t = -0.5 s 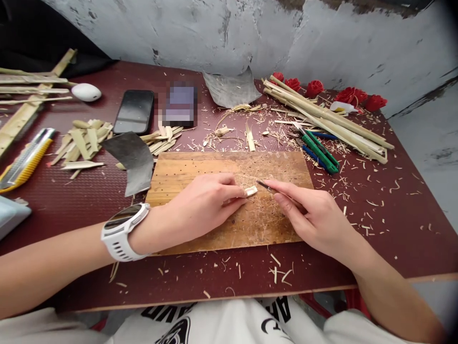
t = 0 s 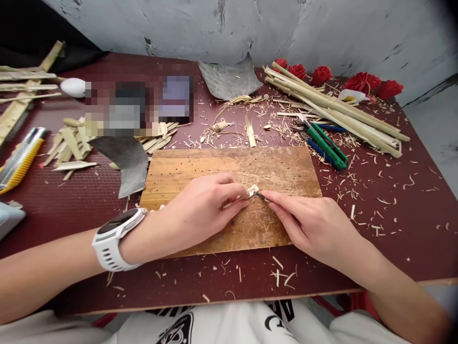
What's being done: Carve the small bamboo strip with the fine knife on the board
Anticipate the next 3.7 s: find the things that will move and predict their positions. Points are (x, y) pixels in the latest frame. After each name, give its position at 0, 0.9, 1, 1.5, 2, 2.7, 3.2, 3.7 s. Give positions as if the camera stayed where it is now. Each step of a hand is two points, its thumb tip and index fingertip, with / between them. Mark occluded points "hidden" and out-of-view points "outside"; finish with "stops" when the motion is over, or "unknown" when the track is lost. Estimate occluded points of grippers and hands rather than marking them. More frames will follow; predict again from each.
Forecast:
fine carving knife with wooden handle: (270, 202) (268, 201) (268, 201) (262, 200) (263, 200) (262, 198) stops
right hand: (275, 208)/(260, 194) (278, 211)/(261, 193) (278, 211)/(261, 193) (283, 217)/(263, 195) (280, 216)/(261, 194) (277, 216)/(262, 195) (279, 216)/(261, 195) (289, 222)/(262, 196)

